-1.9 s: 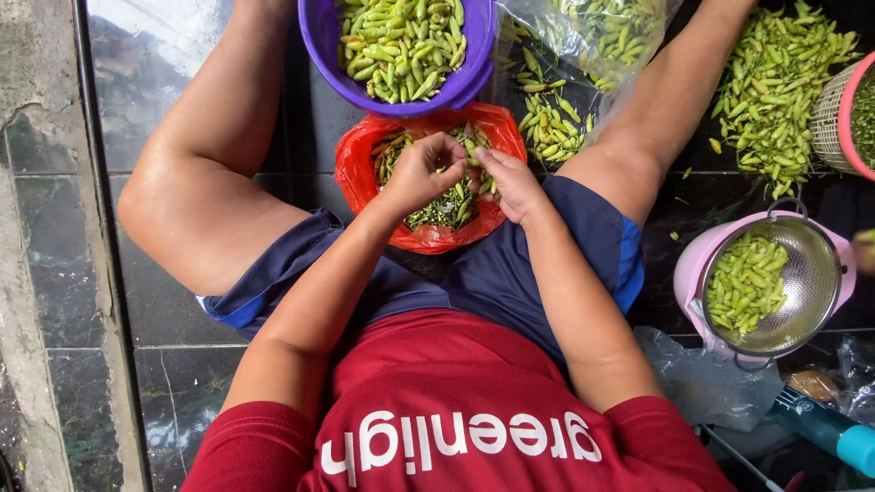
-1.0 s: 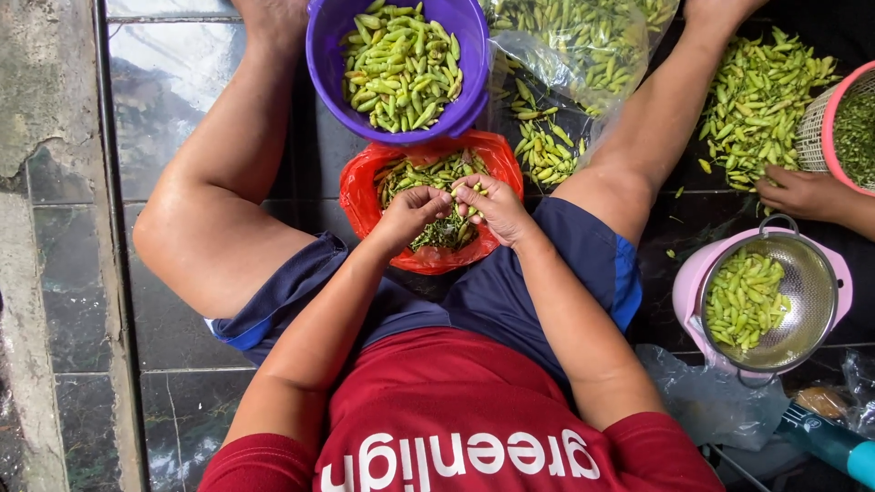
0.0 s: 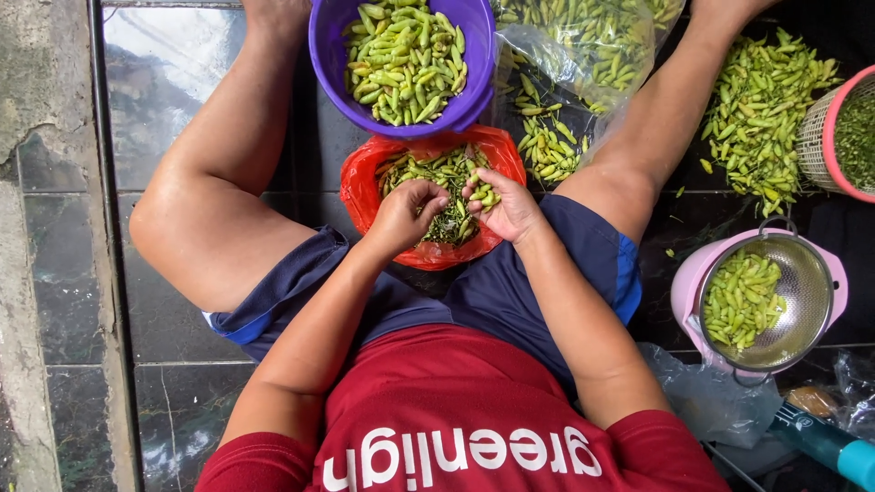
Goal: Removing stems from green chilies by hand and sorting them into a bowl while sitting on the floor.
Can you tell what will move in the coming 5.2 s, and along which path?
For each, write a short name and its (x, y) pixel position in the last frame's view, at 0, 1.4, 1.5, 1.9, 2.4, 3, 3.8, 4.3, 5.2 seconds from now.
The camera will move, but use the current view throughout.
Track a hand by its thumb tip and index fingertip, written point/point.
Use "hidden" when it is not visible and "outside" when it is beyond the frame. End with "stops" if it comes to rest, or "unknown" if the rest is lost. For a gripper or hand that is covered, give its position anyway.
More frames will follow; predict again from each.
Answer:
left hand: (445, 202)/(443, 200) (466, 234)/(451, 224) (469, 232)/(453, 221) (460, 224)/(455, 222) (468, 230)/(454, 222) (461, 218)/(449, 217) (458, 257)/(447, 236) (451, 210)/(447, 206) (455, 205)/(455, 201)
right hand: (479, 168)/(473, 172) (488, 205)/(485, 201) (488, 207)/(486, 202) (493, 219)/(486, 209) (487, 220)/(486, 211) (476, 216)/(478, 207) (479, 219)/(483, 214) (473, 211)/(470, 202) (465, 188)/(462, 189)

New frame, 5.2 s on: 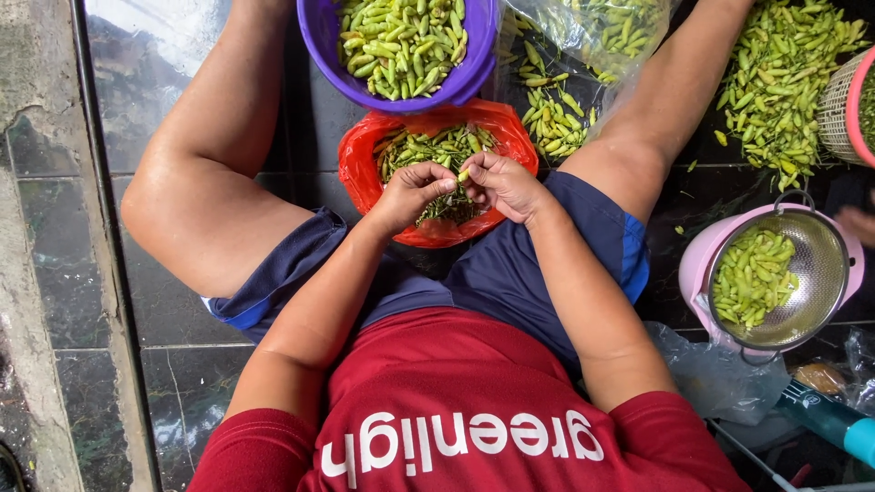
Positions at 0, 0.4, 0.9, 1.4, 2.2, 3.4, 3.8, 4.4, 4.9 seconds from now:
handful of green chilies: (465, 175) (481, 150) (471, 165) (466, 173) (484, 158) (470, 174) (473, 180) (490, 157) (469, 175)
left hand: (457, 185)/(457, 181) (439, 207)/(439, 199) (444, 187)/(434, 180) (450, 183)/(448, 183) (444, 210)/(444, 195) (452, 182)/(456, 184) (453, 186)/(457, 187) (454, 203)/(451, 198) (446, 179)/(440, 182)
right hand: (468, 167)/(464, 167) (493, 141)/(489, 142) (467, 162)/(469, 163) (468, 153)/(466, 160) (490, 130)/(485, 138) (468, 157)/(465, 156) (464, 161)/(462, 166) (495, 138)/(490, 137) (465, 157)/(467, 158)

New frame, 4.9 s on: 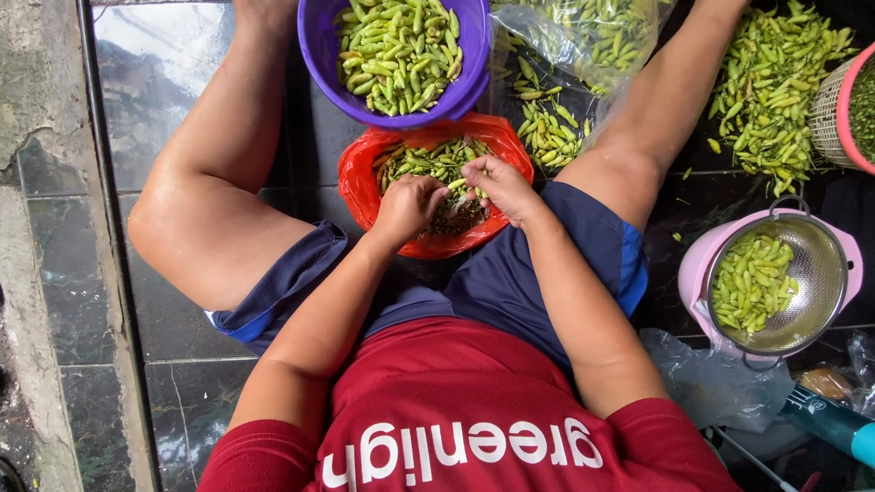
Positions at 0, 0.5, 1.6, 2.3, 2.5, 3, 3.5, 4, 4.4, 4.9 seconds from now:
handful of green chilies: (469, 187) (469, 192) hidden (467, 188) (470, 182) (498, 184) (507, 175) (518, 172) (513, 169) hidden
left hand: (446, 191)/(441, 194) (449, 190)/(445, 196) (467, 242)/(464, 237) (451, 191)/(449, 184) (448, 187)/(447, 180) (475, 192)/(474, 190) (474, 197)/(475, 190) (472, 195)/(469, 185) (450, 178)/(452, 174) (383, 152)/(381, 149)
right hand: (464, 170)/(466, 171) (461, 171)/(463, 178) (466, 198)/(468, 194) (470, 197)/(467, 193) (464, 190)/(462, 180) (487, 167)/(484, 158) (498, 154)/(499, 148) (508, 150)/(511, 145) (507, 145)/(508, 142) (462, 201)/(458, 194)

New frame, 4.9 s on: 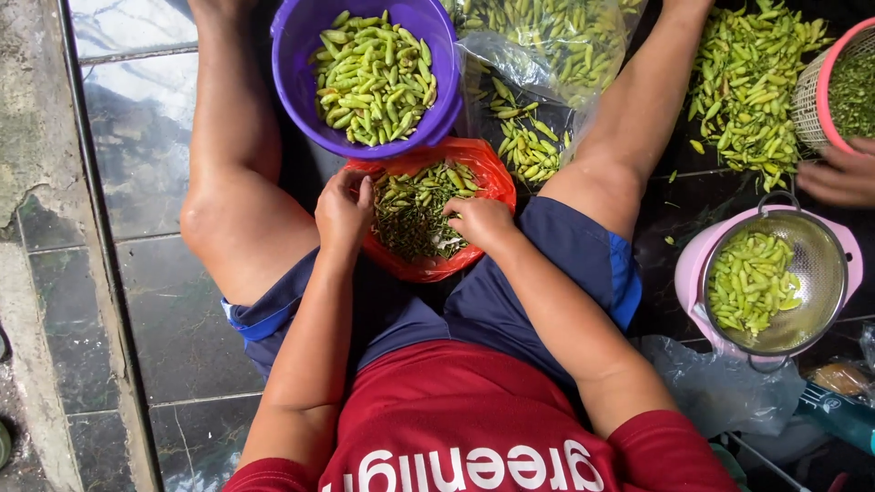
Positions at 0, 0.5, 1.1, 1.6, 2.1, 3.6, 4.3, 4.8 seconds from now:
left hand: (367, 184)/(366, 180) (392, 196)/(390, 191) (438, 211)/(438, 210) (435, 210)/(438, 209) (418, 207)/(412, 196) (399, 184)/(391, 170) (434, 209)/(429, 213) (429, 211)/(425, 221)
right hand: (452, 222)/(448, 215) (451, 214)/(455, 209) (441, 201)/(442, 194) (445, 196)/(446, 198) (461, 182)/(459, 176) (474, 194)/(482, 187) (439, 227)/(438, 213) (433, 227)/(435, 216)

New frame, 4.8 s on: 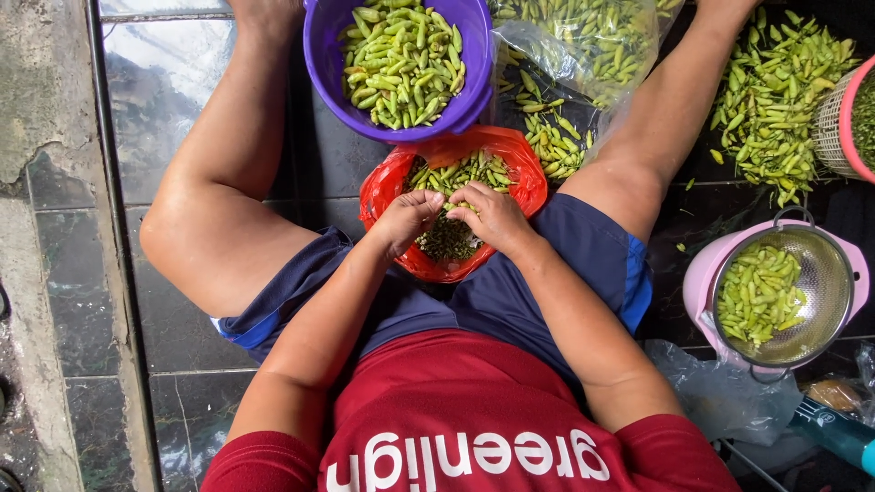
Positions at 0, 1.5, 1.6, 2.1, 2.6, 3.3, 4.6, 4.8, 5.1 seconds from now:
handful of green chilies: (458, 206) (465, 200) (469, 198) (465, 207) (488, 186) (457, 201) (488, 196) (482, 197) (489, 190)
left hand: (445, 198)/(440, 208) (440, 202)/(433, 190) (435, 196)/(433, 198) (443, 200)/(443, 199) (403, 208)/(400, 201) (428, 190)/(424, 193) (415, 194)/(412, 193) (423, 194)/(416, 190) (426, 201)/(419, 191)
right hand: (449, 214)/(451, 203) (449, 192)/(449, 187) (451, 190)/(452, 184) (453, 188)/(451, 186) (483, 161)/(481, 160) (434, 214)/(438, 194) (477, 181)/(478, 170) (472, 180)/(461, 167) (475, 167)/(477, 164)

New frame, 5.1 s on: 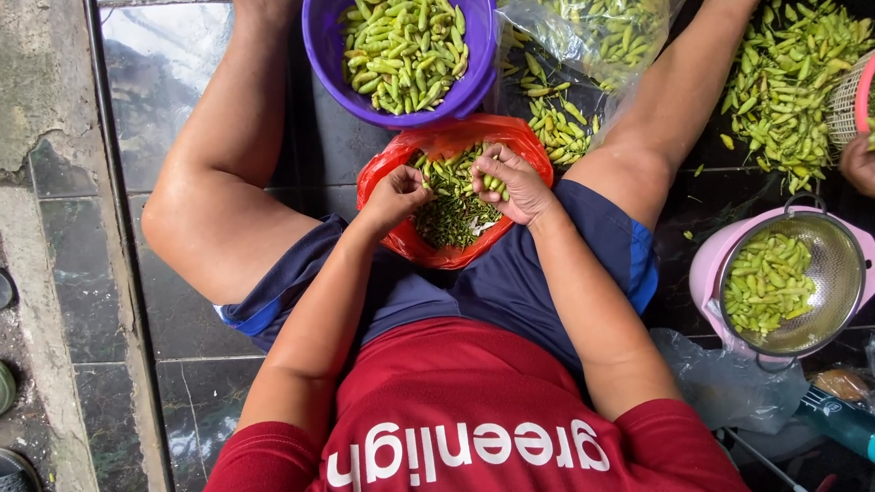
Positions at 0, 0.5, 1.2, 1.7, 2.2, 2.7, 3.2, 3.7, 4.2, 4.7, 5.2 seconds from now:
handful of green chilies: (495, 183) (462, 189) (467, 194) (483, 179) (512, 171) (474, 181) (487, 180) (494, 173) (490, 180) (474, 183) (468, 189)
left hand: (431, 194)/(424, 183) (440, 179)/(438, 190) (445, 188)/(439, 201) (447, 182)/(444, 194) (471, 203)/(469, 198) (446, 190)/(442, 190) (465, 210)/(462, 206) (407, 181)/(409, 176) (412, 192)/(407, 180) (431, 196)/(425, 193) (436, 189)/(435, 190)
right hand: (480, 160)/(483, 157) (445, 202)/(448, 183) (453, 206)/(452, 190) (467, 188)/(463, 170) (515, 140)/(503, 139) (457, 182)/(462, 175) (477, 159)/(475, 156) (490, 147)/(486, 143) (479, 154)/(478, 149) (457, 179)/(458, 171) (453, 182)/(454, 178)

